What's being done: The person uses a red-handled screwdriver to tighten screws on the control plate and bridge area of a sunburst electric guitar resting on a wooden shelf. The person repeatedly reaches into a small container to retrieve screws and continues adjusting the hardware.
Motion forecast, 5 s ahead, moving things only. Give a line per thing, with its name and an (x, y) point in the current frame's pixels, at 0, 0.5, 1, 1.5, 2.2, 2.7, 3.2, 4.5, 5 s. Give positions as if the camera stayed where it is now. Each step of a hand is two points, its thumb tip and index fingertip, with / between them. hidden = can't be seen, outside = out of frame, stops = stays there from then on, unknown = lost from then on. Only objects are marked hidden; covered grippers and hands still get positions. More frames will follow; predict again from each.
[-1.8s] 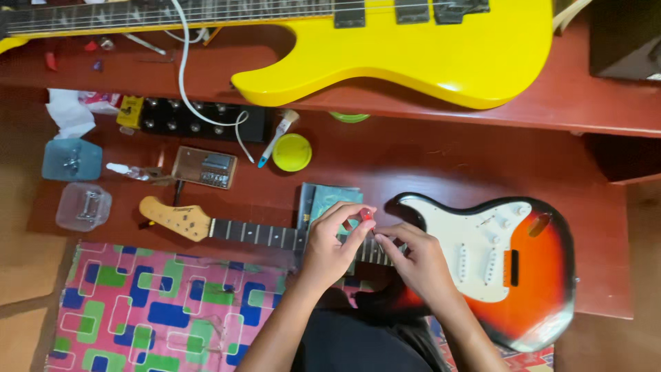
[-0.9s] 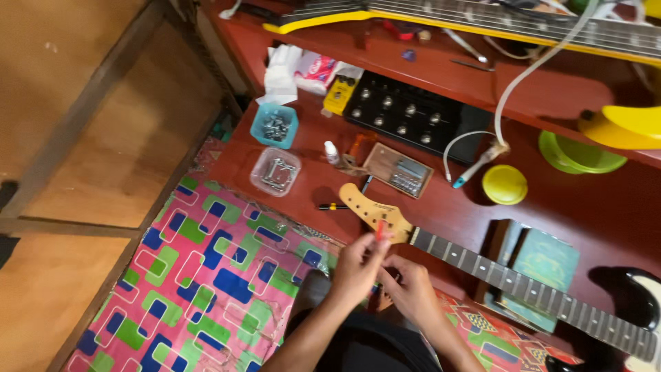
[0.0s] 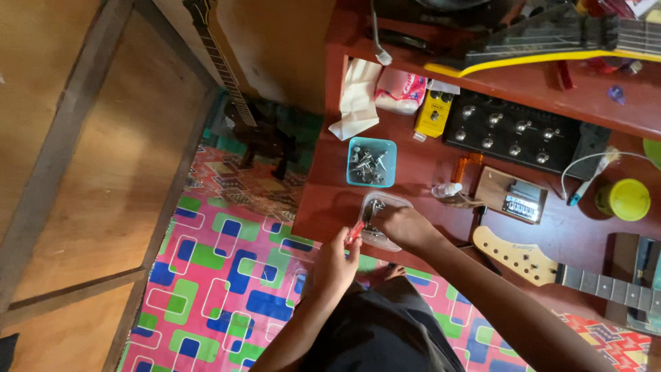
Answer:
red-handled screwdriver: (353, 235) (354, 236) (353, 238) (354, 235) (420, 226) outside outside outside outside
small metal screw: hidden hidden hidden hidden (433, 222) outside hidden hidden outside
left hand: (358, 239)/(354, 239) (358, 242)/(354, 238) (359, 242)/(355, 238) (358, 240)/(355, 237) (440, 230)/(425, 242) outside outside outside outside
right hand: (378, 225)/(382, 228) (378, 235)/(380, 235) (378, 239)/(381, 238) (384, 228)/(389, 225) (434, 231)/(434, 228) outside outside outside outside

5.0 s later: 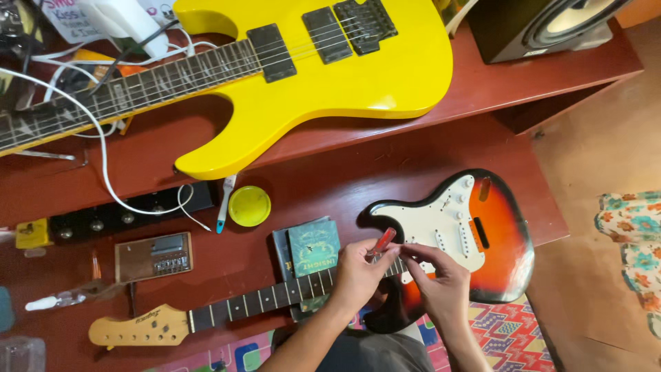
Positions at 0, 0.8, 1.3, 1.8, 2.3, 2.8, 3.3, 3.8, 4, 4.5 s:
red-handled screwdriver: (380, 245) (488, 203) (462, 219) (467, 224) (476, 226) (520, 200) (537, 172) (528, 170) (526, 170) (525, 165)
small metal screw: (401, 247) (505, 195) (473, 174) (472, 175) (471, 177) hidden hidden hidden hidden hidden
left hand: (398, 249)/(399, 246) (501, 202)/(502, 208) (474, 213)/(471, 220) (478, 220)/(475, 227) (488, 223)/(484, 235) (523, 206)/(515, 205) (472, 187)/(472, 180) (470, 184)/(469, 181) (470, 184)/(470, 181) (555, 164)/(548, 156)
right hand: (405, 258)/(403, 249) (511, 200)/(505, 197) (477, 177)/(473, 175) (477, 179)/(473, 178) (474, 177)/(472, 177) (529, 207)/(497, 207) (543, 167)/(530, 171) (530, 165)/(519, 170) (524, 166)/(518, 169) (510, 163)/(519, 168)

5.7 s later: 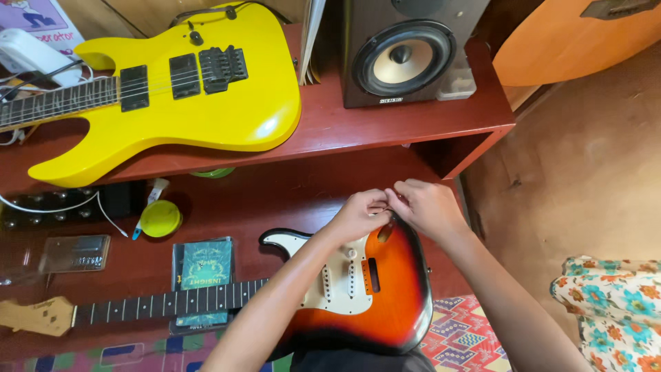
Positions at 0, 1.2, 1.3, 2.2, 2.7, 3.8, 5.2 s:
red-handled screwdriver: (390, 200) (392, 201) (386, 202) (401, 200) (270, 243) (169, 285) (205, 257)
left hand: (392, 216)/(397, 203) (390, 208)/(393, 199) (390, 211)/(393, 199) (395, 207)/(403, 206) (271, 251)/(281, 244) (169, 290)/(168, 295) (200, 265)/(206, 257)
right hand: (389, 194)/(405, 201) (381, 210)/(382, 183) (388, 208)/(383, 197) (397, 202)/(411, 200) (292, 236)/(286, 226) (203, 269)/(204, 266) (267, 274)/(273, 269)

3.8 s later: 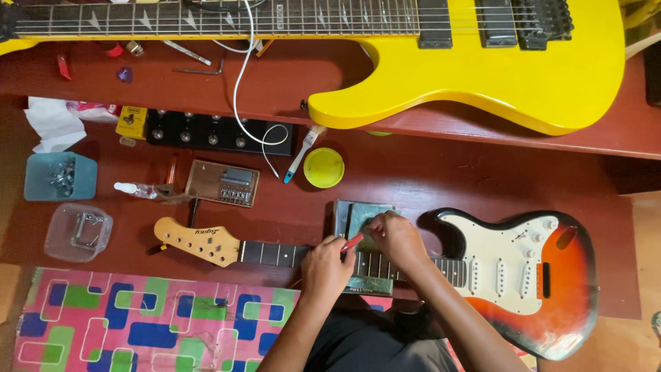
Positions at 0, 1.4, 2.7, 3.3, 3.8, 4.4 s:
red-handled screwdriver: (348, 245) (374, 222) (373, 225) (374, 226) (376, 226) (558, 303)
small metal screw: hidden (477, 257) (533, 315) (518, 312) (519, 313) hidden
left hand: (350, 251)/(345, 254) (370, 229)/(374, 222) (374, 230)/(376, 225) (375, 229)/(376, 226) (376, 229)/(378, 225) (543, 314)/(537, 279)
right hand: (373, 234)/(373, 231) (478, 263)/(479, 258) (531, 314)/(544, 315) (522, 314)/(522, 312) (522, 316)/(521, 310) (592, 328)/(562, 300)

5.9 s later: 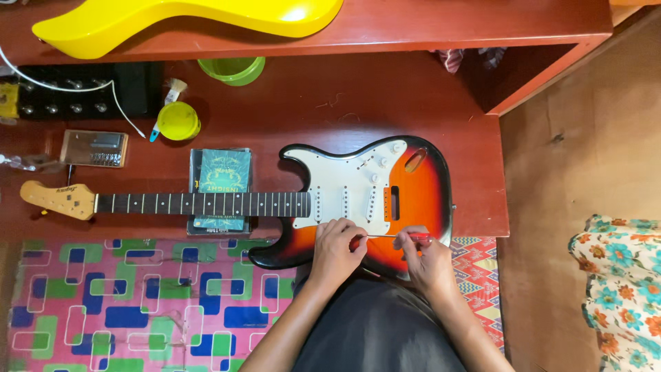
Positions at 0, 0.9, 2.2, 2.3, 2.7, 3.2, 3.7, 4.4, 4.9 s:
red-handled screwdriver: (405, 238) (402, 238) (383, 231) (388, 228) (392, 222) (391, 222) stops
left hand: (364, 239)/(363, 239) (364, 239)/(363, 240) (404, 233)/(405, 226) (398, 231)/(401, 222) (400, 231)/(398, 221) (392, 234)/(394, 227) (394, 234)/(393, 229) (390, 230)/(392, 223) (386, 230)/(390, 230)
right hand: (403, 233)/(401, 236) (391, 233)/(402, 246) (387, 240)/(388, 239) (385, 241)/(387, 236) (394, 235)/(400, 206) (390, 226)/(398, 223) (392, 228)/(401, 223) (402, 228)/(402, 223) (403, 232)/(403, 223)

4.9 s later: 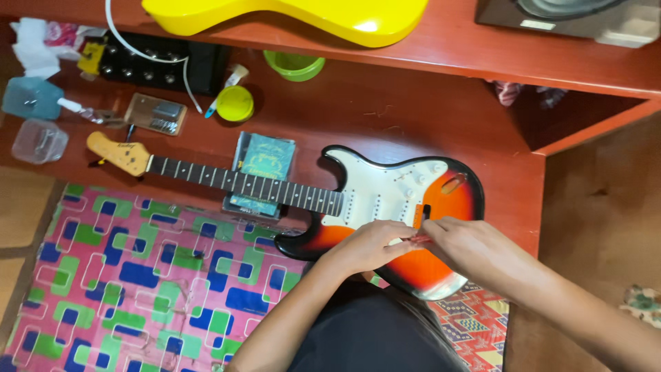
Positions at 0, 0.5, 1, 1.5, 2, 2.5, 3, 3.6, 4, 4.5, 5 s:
red-handled screwdriver: (416, 239) (428, 251) (421, 281) (429, 231) (442, 241) (406, 234) (401, 234) (400, 231) (389, 228) (392, 213) (393, 212)
left hand: (414, 243)/(418, 245) (275, 159)/(278, 144) (266, 156)/(268, 151) (345, 225)/(350, 226) (361, 235)/(362, 238) (363, 237)/(366, 234) (362, 236)/(365, 233) (362, 235)/(366, 232) (360, 228)/(367, 226) (397, 214)/(406, 204) (390, 221)/(397, 207)
right hand: (430, 249)/(432, 240) (422, 255)/(435, 252) (432, 275)/(430, 280) (447, 225)/(434, 232) (453, 229)/(441, 237) (405, 226)/(403, 231) (398, 227)/(398, 230) (395, 224)/(398, 230) (379, 223)/(388, 227) (392, 231)/(388, 231) (397, 228)/(393, 205)

